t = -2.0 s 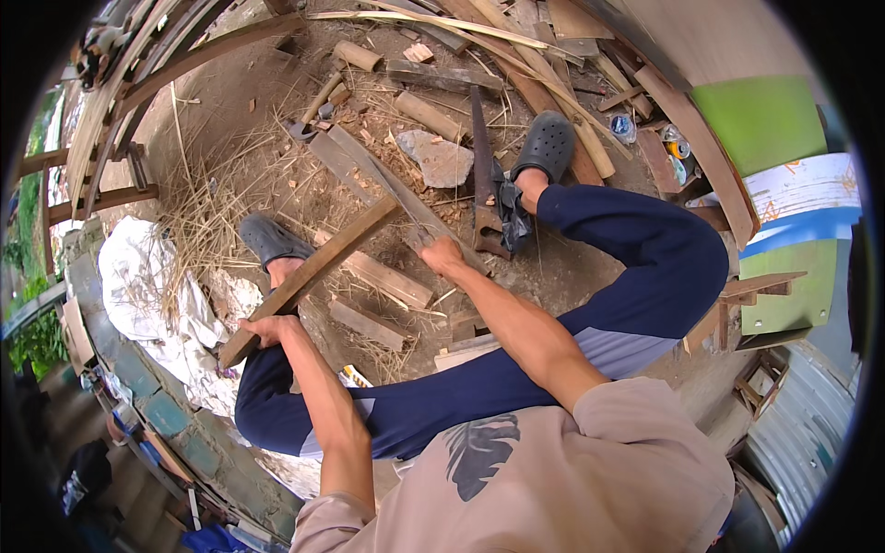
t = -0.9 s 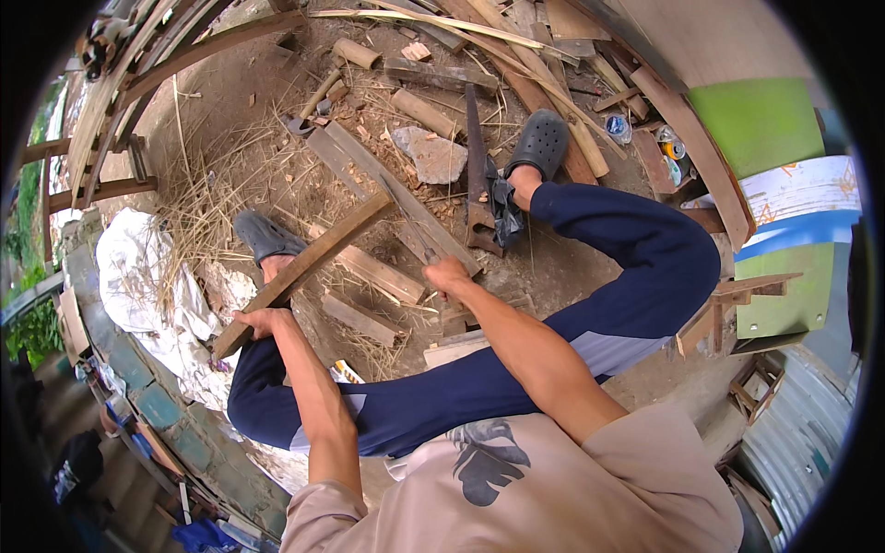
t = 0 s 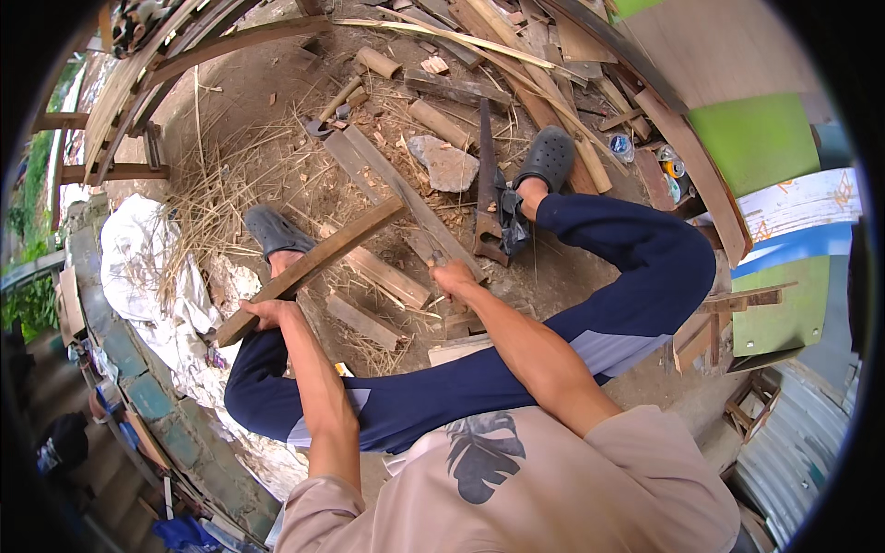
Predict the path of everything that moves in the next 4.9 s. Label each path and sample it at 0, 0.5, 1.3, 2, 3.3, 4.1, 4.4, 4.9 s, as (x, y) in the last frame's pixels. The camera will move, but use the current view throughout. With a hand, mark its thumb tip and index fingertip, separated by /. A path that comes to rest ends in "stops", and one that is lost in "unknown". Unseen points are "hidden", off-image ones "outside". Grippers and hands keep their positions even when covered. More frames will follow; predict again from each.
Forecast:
thick brown wooden beam: (311, 263) (309, 263) (308, 264) (308, 261) (311, 263) (342, 161) (394, 183) (397, 204)
machete with wooden handle: (420, 232) (426, 233) (420, 212) (423, 216) (431, 225) outside outside (586, 17)
left hand: (239, 298)/(257, 322) (233, 304)/(255, 315) (228, 311)/(259, 305) (228, 302)/(259, 318) (238, 308)/(265, 310) (244, 279)/(259, 238) (293, 257)/(322, 225) (324, 253)/(342, 231)
right hand: (431, 273)/(438, 284) (443, 278)/(450, 289) (432, 250)/(439, 254) (428, 265)/(434, 273) (446, 266)/(451, 271) (522, 60)/(517, 57) (536, 114)/(560, 112) (504, 162)/(525, 143)

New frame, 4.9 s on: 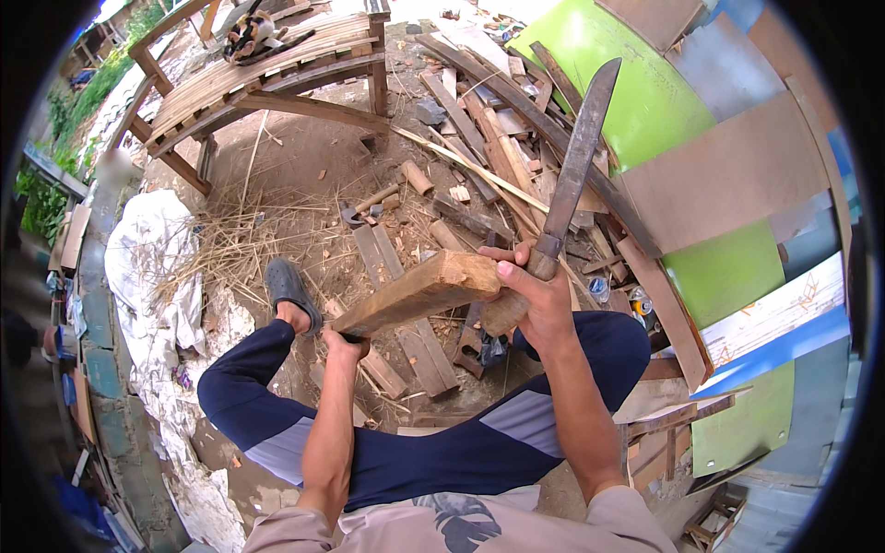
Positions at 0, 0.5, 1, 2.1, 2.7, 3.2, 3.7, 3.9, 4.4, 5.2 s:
thick brown wooden beam: (411, 294) (415, 295) (372, 303) (310, 331) (310, 336) (309, 337) (309, 336) (309, 338) (323, 329) (464, 281)
machete with wooden handle: (573, 180) (589, 198) (556, 209) (417, 305) (418, 320) (409, 329) (406, 337) (413, 320) (450, 285) (608, 184)
left hand: (328, 322)/(349, 310) (320, 322)/(342, 308) (249, 324)/(270, 294) (249, 333)/(265, 339) (243, 346)/(262, 361) (244, 348)/(263, 363) (246, 347)/(268, 361) (246, 347)/(266, 361) (244, 335)/(265, 341) (397, 308)/(413, 315)
right hand: (503, 268)/(519, 258) (522, 265)/(535, 260) (501, 290)/(515, 276) (421, 330)/(428, 344) (409, 350)/(411, 355) (405, 361)/(408, 364) (399, 375)/(402, 383) (405, 351)/(407, 361) (441, 324)/(452, 322) (533, 262)/(551, 255)

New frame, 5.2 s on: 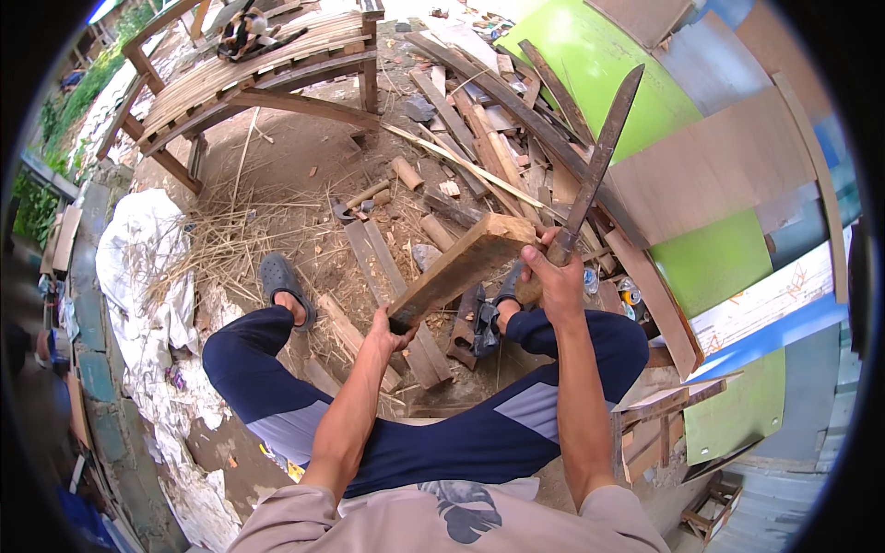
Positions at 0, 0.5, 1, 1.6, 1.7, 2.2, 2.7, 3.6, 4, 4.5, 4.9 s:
thick brown wooden beam: (456, 271) (439, 289) (441, 292) (458, 296) (457, 293) (434, 283) (410, 306) (389, 278) (385, 282) (380, 299) (382, 307)
machete with wooden handle: (596, 173) (543, 174) (549, 188) (584, 209) (594, 207) (588, 212) (470, 225) (438, 192) (349, 311) (380, 276) (378, 275)
left hand: (390, 301)/(406, 308) (391, 330)/(399, 342) (397, 299)/(409, 343) (410, 290)/(433, 281) (407, 280)/(429, 276) (396, 257)/(394, 268) (383, 275)/(392, 282) (370, 268)/(391, 261) (363, 276)/(380, 271) (358, 285)/(378, 276) (358, 289)/(379, 281)
right hand: (525, 249)/(542, 242) (486, 254)/(502, 244) (497, 267)/(508, 255) (526, 298)/(543, 279) (530, 297)/(546, 280) (537, 285)/(550, 280) (450, 317)/(461, 308) (425, 277)/(438, 276) (434, 345)/(446, 332) (444, 320)/(456, 309) (454, 324)/(464, 311)

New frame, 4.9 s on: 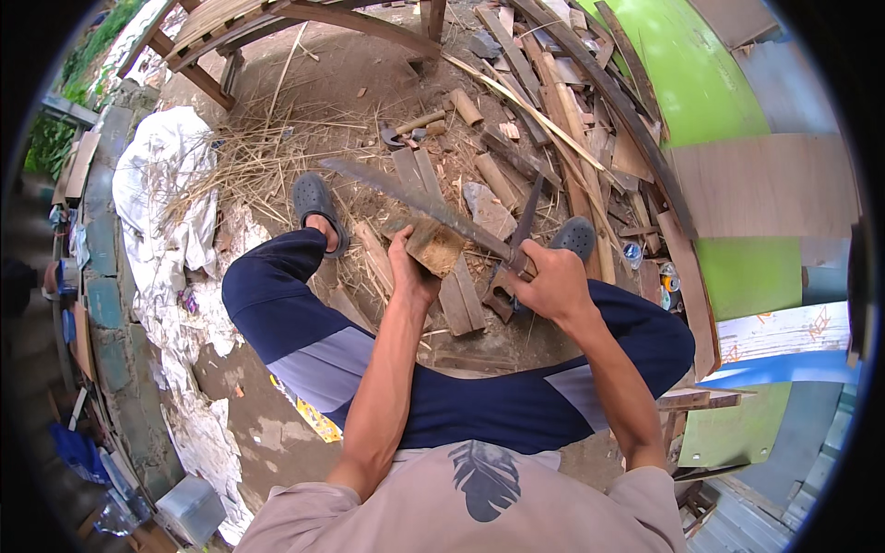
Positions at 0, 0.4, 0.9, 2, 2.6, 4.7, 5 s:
thick brown wooden beam: (430, 245) (436, 241) (443, 249) (440, 239) (438, 236) (487, 236) (480, 230)
machete with wooden handle: (436, 210) (390, 271) (440, 234) (504, 193) (493, 192) (498, 201) (545, 195)
left hand: (406, 222)/(430, 215) (418, 228)/(439, 223) (424, 230)/(443, 229) (420, 223)/(444, 218) (419, 217)/(435, 218) (478, 206)/(496, 209) (477, 208)/(495, 209)
right hand: (513, 278)/(526, 265) (495, 306)/(513, 291) (502, 294)/(518, 286) (542, 269)/(553, 269) (544, 282)/(557, 271) (545, 284)/(562, 278) (566, 268)/(581, 263)

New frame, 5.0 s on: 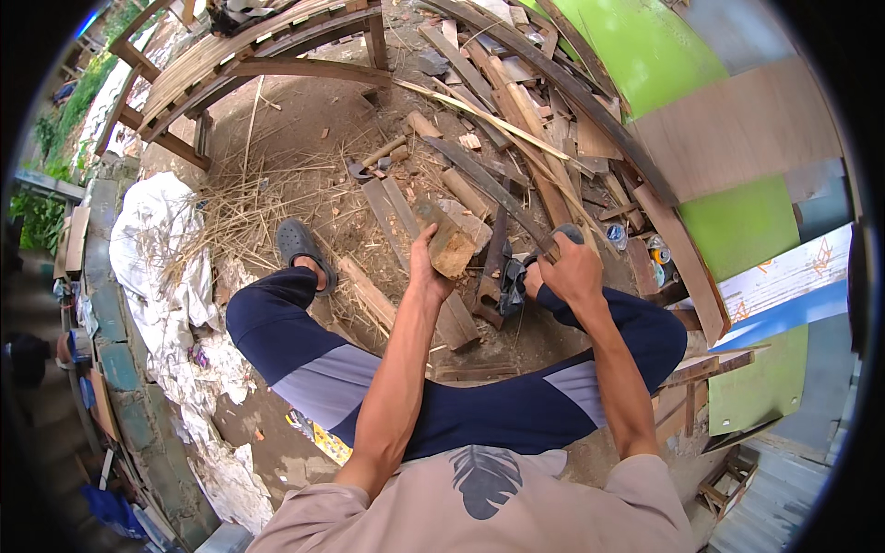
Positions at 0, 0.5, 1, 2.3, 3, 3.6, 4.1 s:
thick brown wooden beam: (445, 242) (443, 222) (454, 223) (466, 235) (575, 257) (628, 326) (627, 321)
machete with wooden handle: (498, 195) (430, 239) (431, 244) (522, 190) (651, 237) (582, 324) (616, 322)
left hand: (437, 222)/(457, 219) (437, 215)/(459, 213) (442, 210)/(461, 208) (460, 227)/(479, 228) (578, 241)/(594, 254) (635, 312)/(637, 324) (627, 313)/(626, 323)
right hand: (534, 261)/(548, 253) (513, 277)/(528, 268) (503, 287)/(519, 279) (548, 276)/(559, 270) (622, 325)/(631, 333) (609, 389)/(622, 395) (618, 408)/(631, 409)

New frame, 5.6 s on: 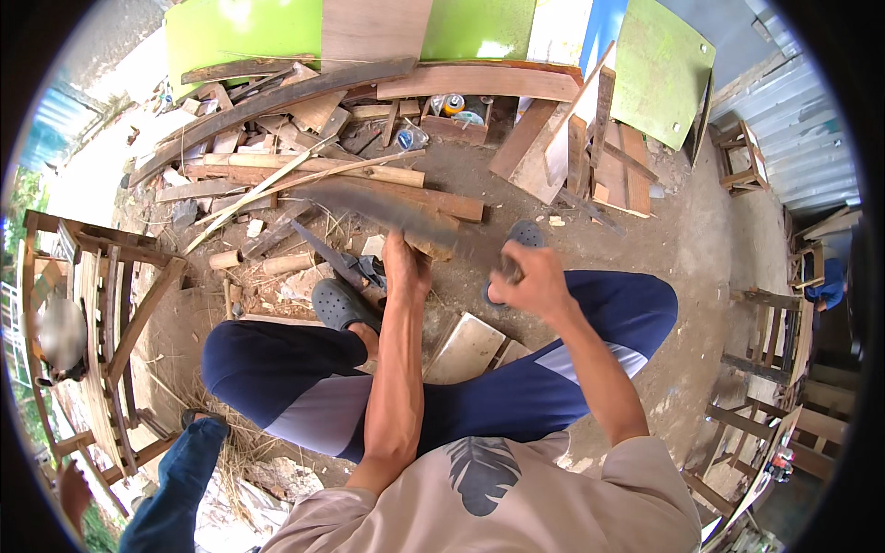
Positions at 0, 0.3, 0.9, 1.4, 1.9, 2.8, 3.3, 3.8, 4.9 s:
thick brown wooden beam: (422, 229) (414, 226) (427, 212) (415, 219) (414, 224) (412, 226) (408, 225) (427, 219) (398, 234)
machete with wooden handle: (415, 223) (456, 191) (431, 230) (401, 243) (400, 271) (489, 178) (497, 161) (464, 153) (383, 317)
left hand: (400, 214)/(414, 207) (404, 218)/(417, 211) (409, 214)/(422, 210) (404, 213)/(418, 208) (404, 212)/(421, 204) (397, 220)/(413, 211) (393, 216)/(409, 208) (428, 214)/(446, 211) (382, 219)/(402, 213)
right hand: (501, 271)/(511, 260) (508, 262)/(516, 250) (496, 271)/(505, 259) (489, 279)/(503, 267) (490, 278)/(494, 262) (518, 245)/(527, 236) (519, 234)/(530, 231) (476, 236)/(482, 231) (475, 296)/(485, 283)

